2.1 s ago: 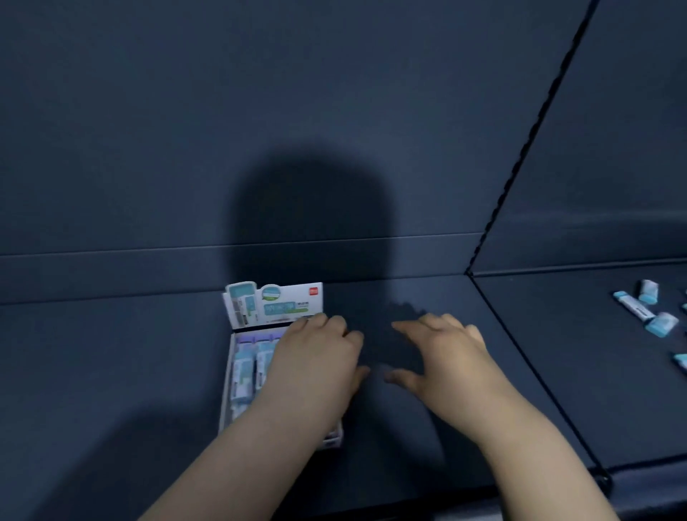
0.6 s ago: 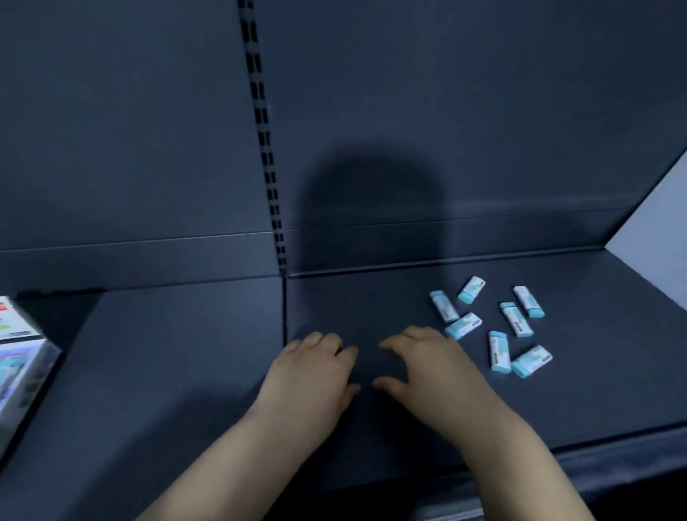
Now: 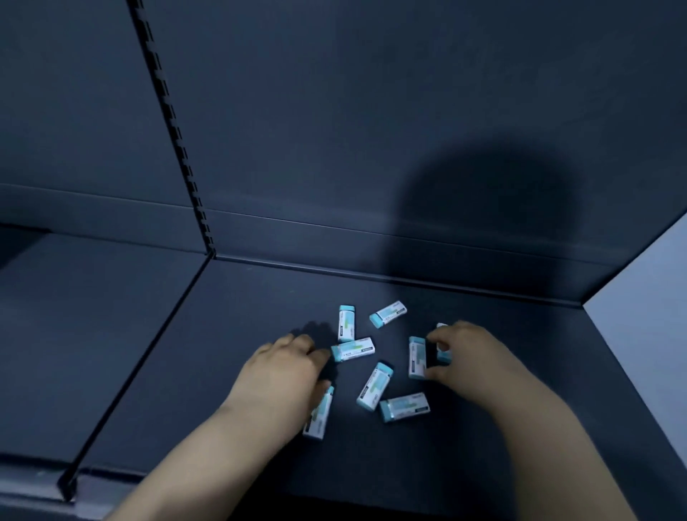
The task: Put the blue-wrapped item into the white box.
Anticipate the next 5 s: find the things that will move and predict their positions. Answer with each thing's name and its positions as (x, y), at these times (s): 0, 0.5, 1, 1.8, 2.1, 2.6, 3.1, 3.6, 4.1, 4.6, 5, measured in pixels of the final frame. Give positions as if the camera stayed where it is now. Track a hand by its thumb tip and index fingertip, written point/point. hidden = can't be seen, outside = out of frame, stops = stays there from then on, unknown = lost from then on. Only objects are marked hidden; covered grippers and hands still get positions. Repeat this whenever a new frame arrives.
blue and white wrapped eraser: (319, 413) (319, 413) (319, 413) (300, 381) (311, 382) (295, 380) (262, 379) (28, 368) outside outside outside
blue and white wrapped eraser: (416, 358) (399, 341) (378, 356) (330, 393) (330, 394) (330, 391) (289, 382) (34, 373) outside outside outside
left hand: (337, 366)/(335, 336) (325, 353)/(329, 327) (325, 430)/(345, 350) (308, 399)/(326, 341) (309, 410)/(325, 343) (307, 397)/(321, 333) (281, 397)/(294, 329) (38, 445)/(89, 355) outside outside outside
right hand: (417, 368)/(420, 333) (388, 369)/(392, 320) (365, 378)/(372, 321) (318, 409)/(319, 355) (314, 413)/(311, 351) (312, 413)/(315, 346) (273, 401)/(276, 351) (38, 390)/(69, 325) outside outside outside

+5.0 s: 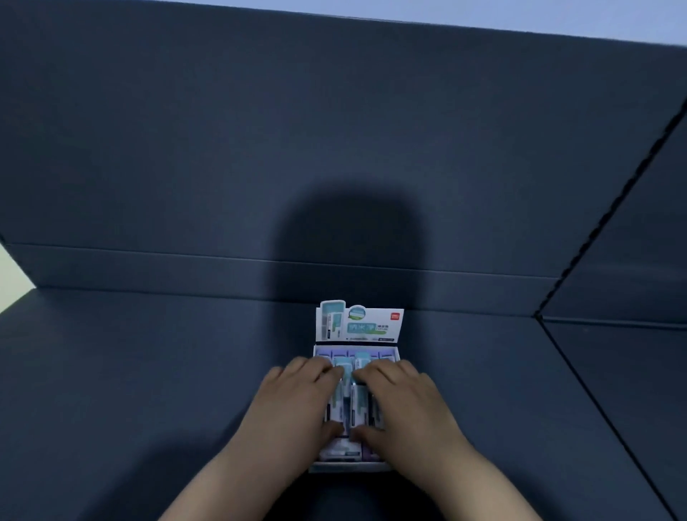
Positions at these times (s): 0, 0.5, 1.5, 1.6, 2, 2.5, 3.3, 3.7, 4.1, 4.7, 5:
blue and white wrapped eraser: (360, 404) (347, 407) stops
left hand: (349, 438)/(348, 366) (338, 492)/(334, 411) outside outside outside outside outside outside outside outside outside
right hand: (344, 418)/(343, 359) (331, 440)/(338, 370) outside/(676, 401) outside outside outside outside outside outside outside outside

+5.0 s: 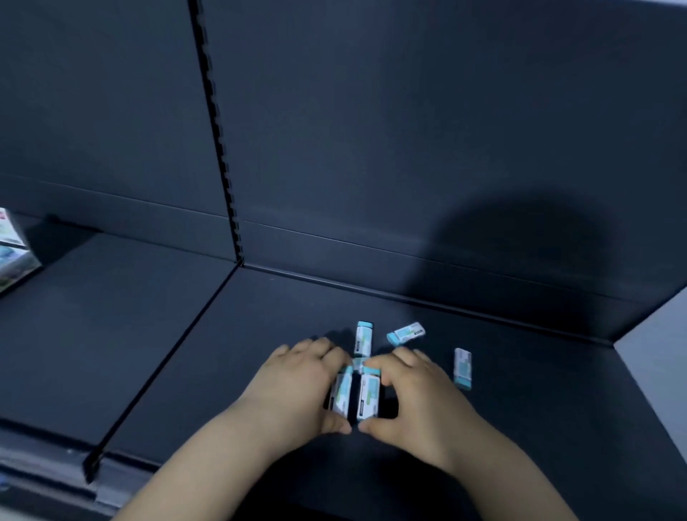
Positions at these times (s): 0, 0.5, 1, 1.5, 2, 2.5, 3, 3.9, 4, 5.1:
blue and white wrapped eraser: (342, 391) (78, 340) (9, 320) outside outside hidden hidden hidden hidden hidden
blue and white wrapped eraser: (369, 393) (107, 348) (49, 327) outside outside stops
blue and white wrapped eraser: (362, 365) (362, 365) (362, 365) (362, 365) (362, 365) (362, 365) (362, 365) (362, 365) (362, 365) (372, 380)
blue and white wrapped eraser: (463, 367) (463, 367) (463, 367) (463, 367) (463, 367) (463, 367) (463, 367) (463, 367) (463, 367) (415, 372)
left hand: (357, 415)/(359, 349) (63, 406)/(98, 334) outside/(37, 305) outside outside outside/(23, 249) (197, 346)/(220, 292) (316, 377)/(331, 328) (339, 372)/(348, 323) (362, 366)/(388, 347)
right hand: (354, 419)/(352, 359) (64, 366)/(92, 314) outside/(33, 288) outside outside/(3, 244) outside/(23, 255) (188, 361)/(222, 311) (339, 391)/(362, 349) (366, 388)/(386, 344) (398, 396)/(399, 343)

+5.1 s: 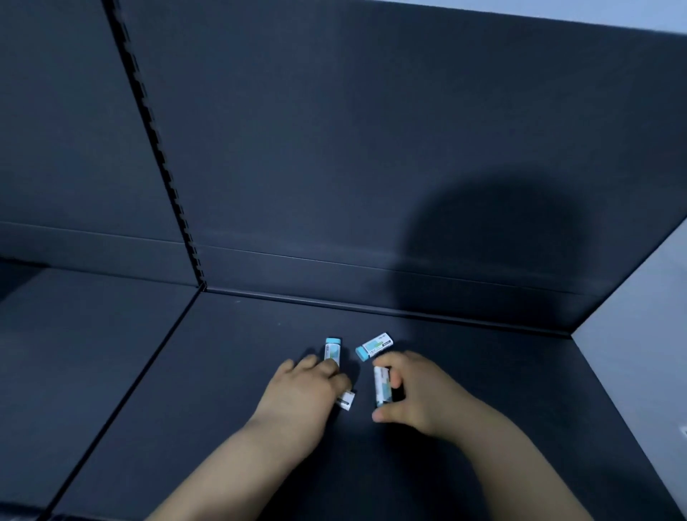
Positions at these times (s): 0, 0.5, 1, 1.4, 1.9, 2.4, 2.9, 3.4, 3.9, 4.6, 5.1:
blue and white wrapped eraser: (342, 399) (335, 402) (340, 395) (332, 401) (334, 416) (324, 414) (335, 426) (245, 443) (1, 434) outside outside
blue and white wrapped eraser: (383, 386) (375, 389) (371, 390) (372, 401) (373, 412) (359, 415) (353, 421) (263, 441) outside outside outside
left hand: (330, 386)/(356, 363) (312, 384)/(339, 365) (323, 378)/(334, 371) (316, 387)/(330, 380) (347, 417)/(355, 366) (332, 437)/(340, 370) (345, 451)/(356, 385) (244, 480)/(258, 414) outside/(0, 398) outside outside
right hand: (368, 413)/(367, 357) (364, 411)/(366, 361) (358, 413)/(362, 359) (359, 426)/(364, 368) (361, 432)/(361, 381) (354, 390)/(346, 367) (339, 447)/(349, 391) (243, 478)/(258, 404) outside/(11, 389) outside outside

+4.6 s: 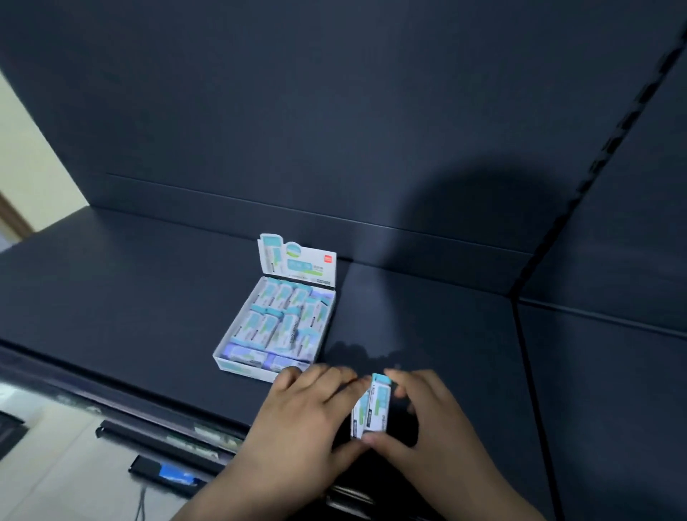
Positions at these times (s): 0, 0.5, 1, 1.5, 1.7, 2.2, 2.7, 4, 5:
blue and white wrapped eraser: (361, 413) (275, 331) (294, 343) stops
blue and white wrapped eraser: (378, 404) (292, 328) (300, 347) stops
left hand: (375, 443)/(373, 383) (258, 351)/(275, 311) (271, 357)/(292, 312) (404, 405)/(406, 344) (528, 398)/(526, 325) (627, 436)/(617, 368) (639, 437)/(639, 369) outside outside
right hand: (359, 438)/(373, 371) (264, 345)/(299, 293) (272, 362)/(315, 298) (411, 378)/(440, 319) (509, 401)/(527, 337) (631, 453)/(638, 388) (655, 452)/(665, 392) outside outside

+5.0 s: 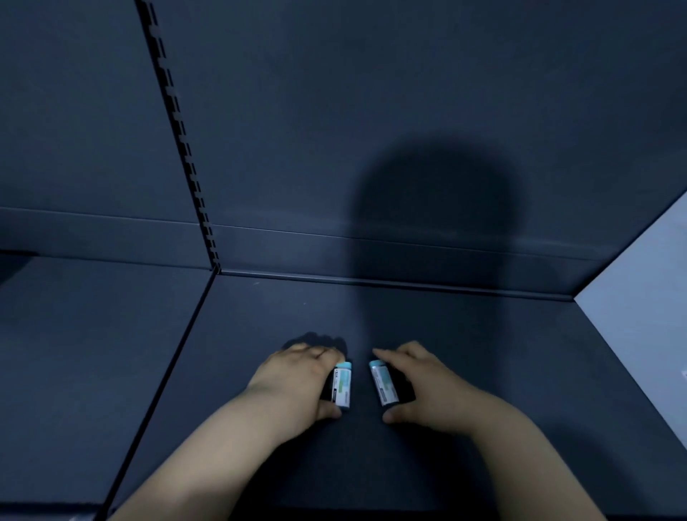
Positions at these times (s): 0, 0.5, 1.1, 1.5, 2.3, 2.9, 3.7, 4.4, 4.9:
blue and white wrapped eraser: (341, 385) (361, 394) (288, 405) (4, 424) outside outside outside stops
blue and white wrapped eraser: (383, 382) (389, 392) (320, 409) outside outside outside outside stops
left hand: (351, 396)/(355, 338) (376, 417)/(374, 363) (298, 432)/(301, 368) (24, 474)/(55, 387) outside outside outside outside outside
right hand: (377, 416)/(368, 345) (377, 420)/(375, 360) (308, 436)/(309, 356) (16, 471)/(45, 381) outside outside outside outside outside

